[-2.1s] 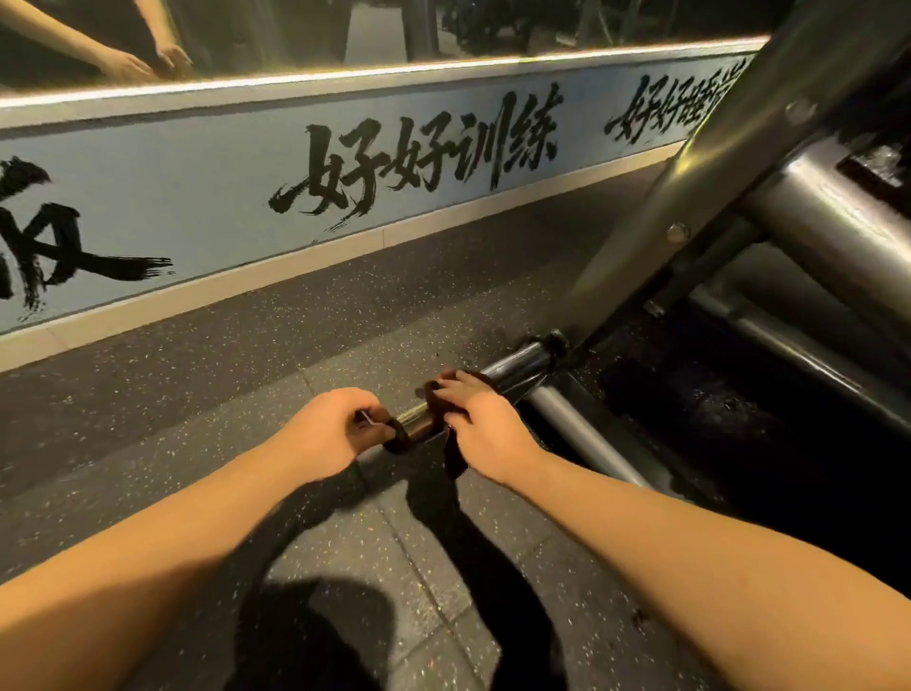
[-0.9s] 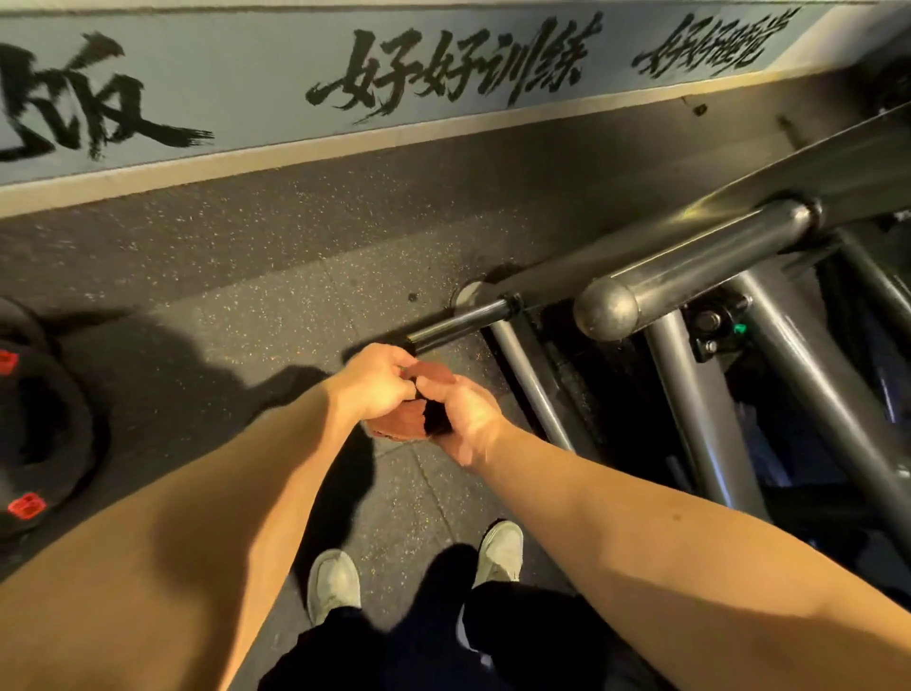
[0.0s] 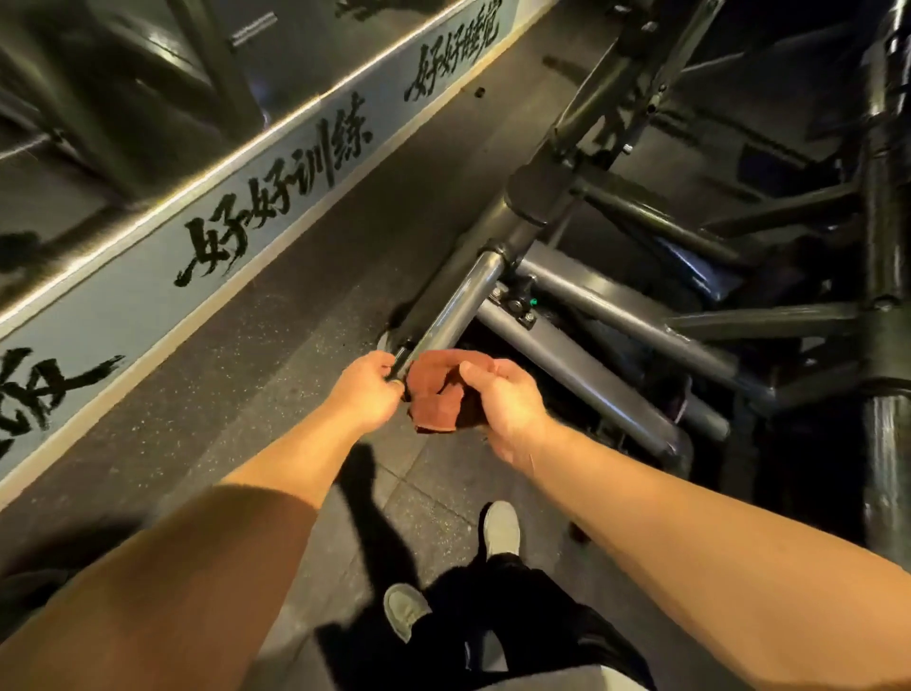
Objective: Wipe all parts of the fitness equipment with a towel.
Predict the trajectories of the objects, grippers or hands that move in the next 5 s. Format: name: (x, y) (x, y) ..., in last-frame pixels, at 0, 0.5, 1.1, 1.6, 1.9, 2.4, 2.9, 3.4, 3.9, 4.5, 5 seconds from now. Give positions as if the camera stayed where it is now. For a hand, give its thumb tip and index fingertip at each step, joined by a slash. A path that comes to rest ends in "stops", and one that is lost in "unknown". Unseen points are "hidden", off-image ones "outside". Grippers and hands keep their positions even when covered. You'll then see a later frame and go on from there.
reddish-brown towel: (444, 389) (470, 325) (488, 281) (457, 319) (436, 355) (448, 344) (427, 317) (452, 304) (498, 249) (406, 350) (428, 243)
left hand: (400, 385)/(391, 360) (414, 374)/(417, 360) (436, 335)/(438, 320) (428, 316)/(436, 322) (449, 304)/(436, 319) (442, 316)/(434, 323) (476, 295)/(479, 303) (446, 320)/(452, 318) (499, 261)/(498, 256) (437, 316)/(427, 319) (446, 208)/(458, 218)
right hand: (459, 375)/(449, 373) (438, 343)/(435, 334) (483, 269)/(473, 275) (450, 330)/(448, 314) (413, 376)/(420, 344) (432, 356)/(428, 338) (457, 316)/(442, 307) (448, 375)/(451, 353) (453, 361)/(446, 351) (464, 332)/(450, 325) (432, 201)/(450, 207)

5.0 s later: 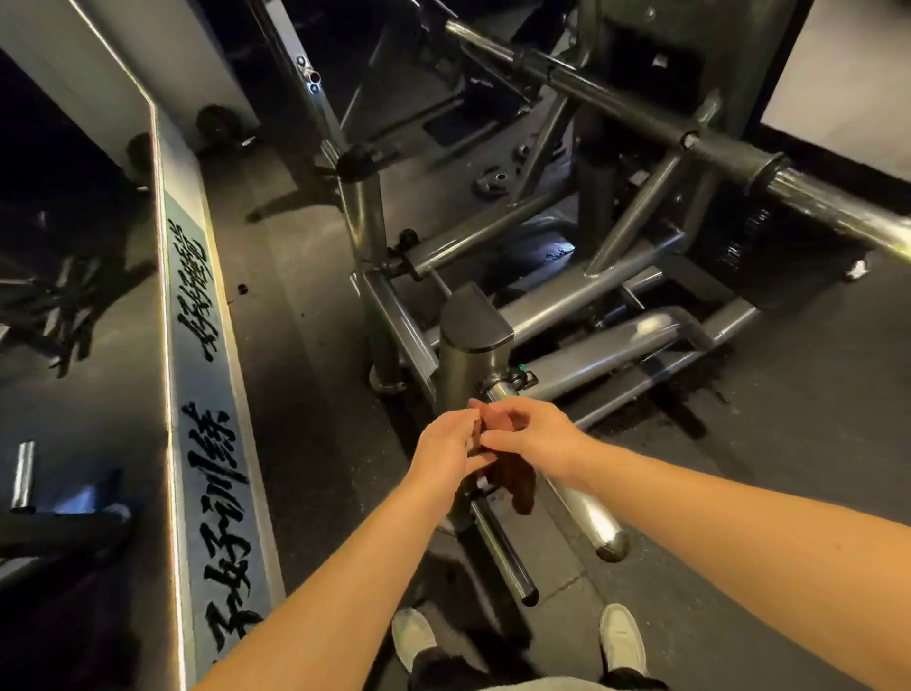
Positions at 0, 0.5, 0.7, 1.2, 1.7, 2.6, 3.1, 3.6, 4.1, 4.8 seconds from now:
reddish-brown towel: (508, 459) (424, 417) (451, 368) (468, 299) (497, 322) (469, 310) (464, 333) (466, 328) (450, 323) (453, 372)
left hand: (480, 422)/(494, 416) (405, 394)/(407, 373) (417, 351)/(416, 333) (440, 305)/(446, 298) (453, 302)/(470, 287) (459, 288)/(476, 285) (459, 288)/(465, 278) (465, 291)/(479, 289) (445, 299)/(463, 295) (440, 366)/(455, 342)
right hand: (480, 436)/(479, 417) (426, 392)/(435, 401) (462, 337)/(466, 348) (457, 324)/(465, 302) (482, 337)/(500, 321) (435, 319)/(460, 301) (438, 322)/(468, 318) (448, 318)/(474, 319) (432, 316)/(457, 335) (434, 370)/(458, 381)

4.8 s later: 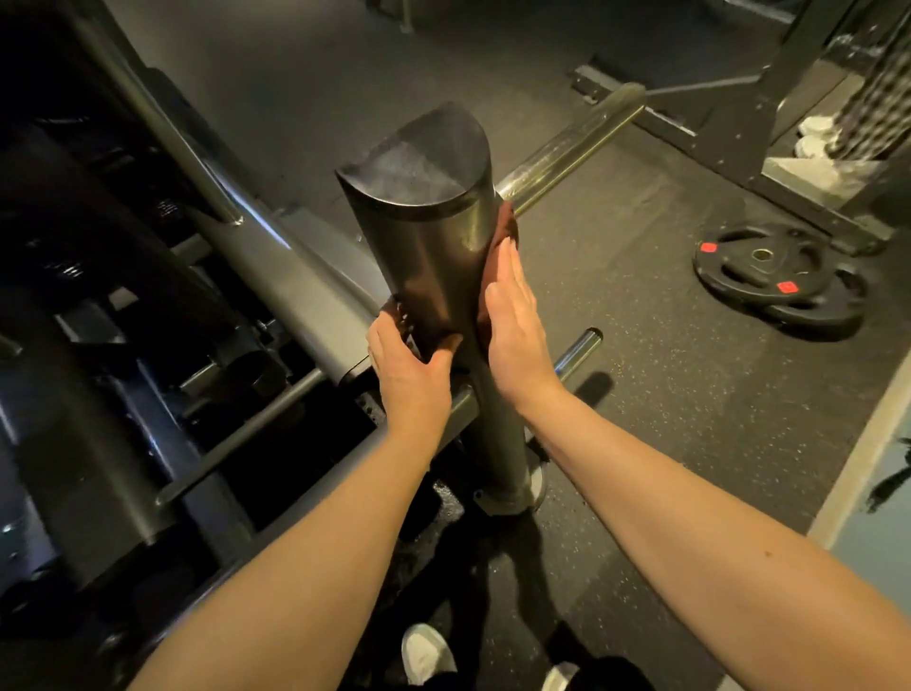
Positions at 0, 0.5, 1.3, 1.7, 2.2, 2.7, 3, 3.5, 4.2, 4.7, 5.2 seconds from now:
reddish-brown towel: (500, 242) (513, 329) (500, 270) (498, 283) (498, 285) (491, 268) (503, 336) (478, 418) (429, 315) (391, 258) (463, 311)
left hand: (453, 335)/(410, 305) (463, 348)/(426, 335) (466, 354)/(432, 338) (456, 358)/(438, 347) (452, 358)/(429, 334) (450, 360)/(434, 337) (448, 368)/(447, 357) (473, 405)/(465, 389) (450, 328)/(435, 310) (405, 282)/(391, 253) (467, 339)/(461, 306)
right hand: (496, 282)/(510, 239) (497, 362)/(517, 323) (491, 308)/(505, 256) (474, 329)/(481, 277) (476, 327)/(474, 281) (460, 319)/(455, 267) (474, 365)/(469, 326) (513, 396)/(481, 388) (496, 409)/(502, 370) (510, 407)/(501, 373) (508, 403)/(499, 373)

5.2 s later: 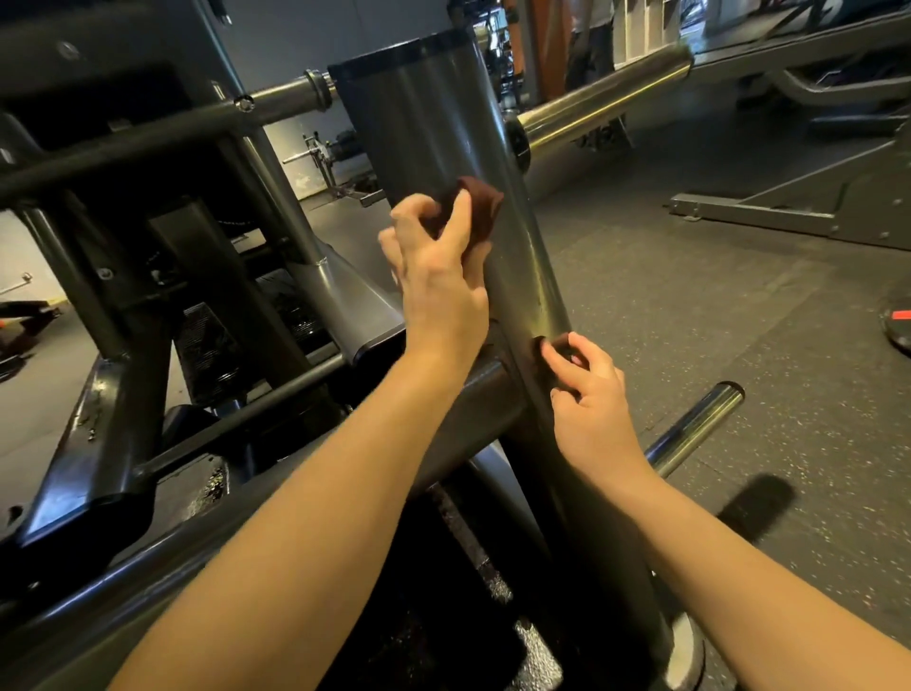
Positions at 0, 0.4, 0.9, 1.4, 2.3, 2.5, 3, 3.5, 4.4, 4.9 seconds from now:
reddish-brown towel: (467, 214) (520, 332) (501, 364) (623, 348) (551, 274) (588, 402) (557, 292) (566, 339) (595, 417) (599, 432)
left hand: (480, 258)/(463, 207) (510, 363)/(527, 323) (555, 384)/(568, 352) (516, 357)/(496, 323) (490, 370)/(475, 324) (490, 377)/(475, 327) (492, 375)/(475, 328) (492, 379)/(475, 341) (573, 511)/(553, 464) (575, 498)/(537, 460)
right hand: (563, 388)/(545, 343) (585, 392)/(563, 348) (588, 396)/(577, 365) (644, 327)/(627, 312) (521, 309)/(512, 267) (560, 439)/(551, 393) (547, 315)/(548, 281) (573, 337)/(573, 322) (600, 423)/(602, 391) (604, 450)/(603, 413)

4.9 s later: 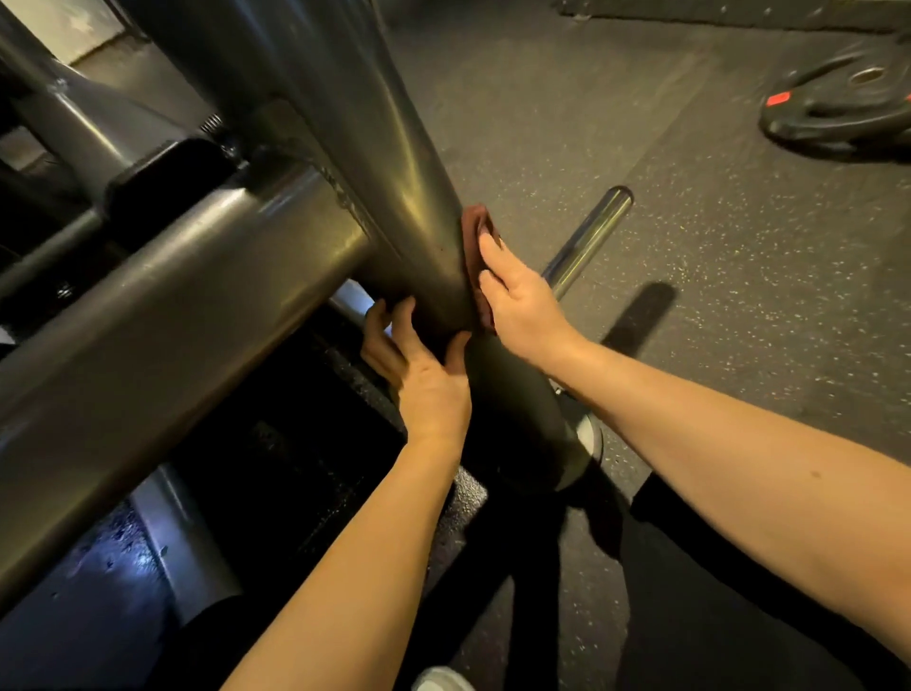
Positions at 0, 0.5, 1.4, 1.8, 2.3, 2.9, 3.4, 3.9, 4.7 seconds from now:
reddish-brown towel: (478, 256) (516, 315) (559, 403) (524, 397) (492, 365) (419, 308) (445, 350) (459, 366) (476, 384)
left hand: (463, 336)/(411, 303) (465, 343)/(396, 310) (481, 369)/(402, 331) (495, 372)/(425, 345) (511, 377)/(476, 336) (412, 326)/(394, 315) (466, 351)/(424, 344) (490, 366)/(426, 358) (498, 395)/(446, 386)
right hand: (486, 275)/(481, 234) (510, 346)/(507, 306) (555, 430)/(561, 396) (543, 414)/(521, 362) (509, 352)/(475, 344) (507, 302)/(490, 261) (523, 350)/(512, 304) (535, 350)/(520, 349) (515, 369)/(516, 354)

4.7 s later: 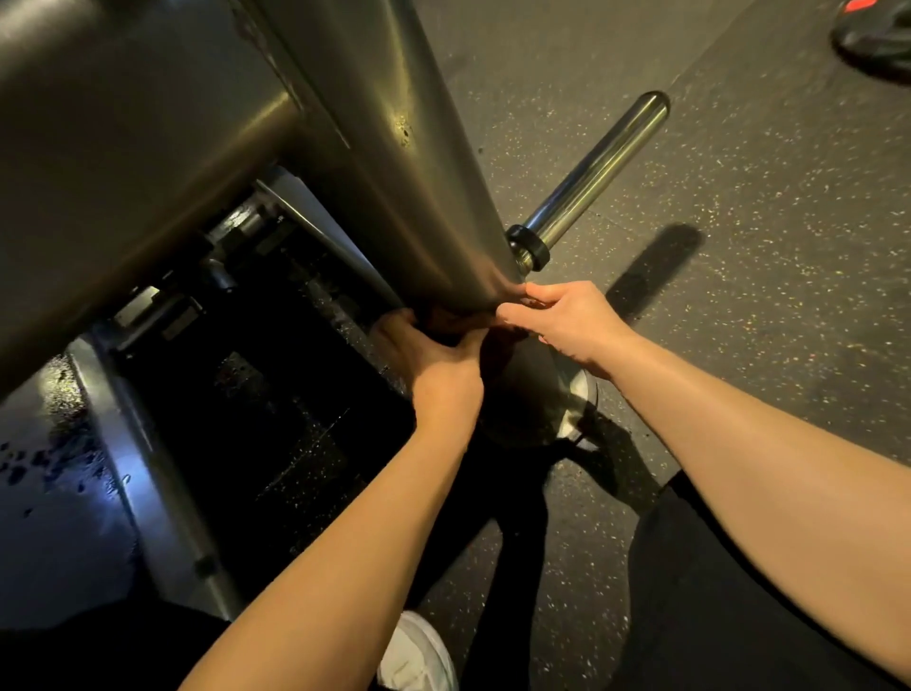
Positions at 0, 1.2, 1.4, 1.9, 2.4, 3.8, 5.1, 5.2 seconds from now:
reddish-brown towel: (455, 325) (528, 281) (498, 189) (456, 182) (480, 235) outside (186, 31) (147, 92)
left hand: (480, 339)/(420, 325) (513, 289)/(510, 235) (452, 242)/(445, 182) (172, 101)/outside (164, 92)/outside (52, 54)/outside outside outside
right hand: (501, 309)/(505, 292) (529, 250)/(496, 266) (533, 168)/(506, 163) (447, 251)/(440, 173) (465, 298)/(459, 220) outside (190, 128)/outside (164, 183)/(80, 21)

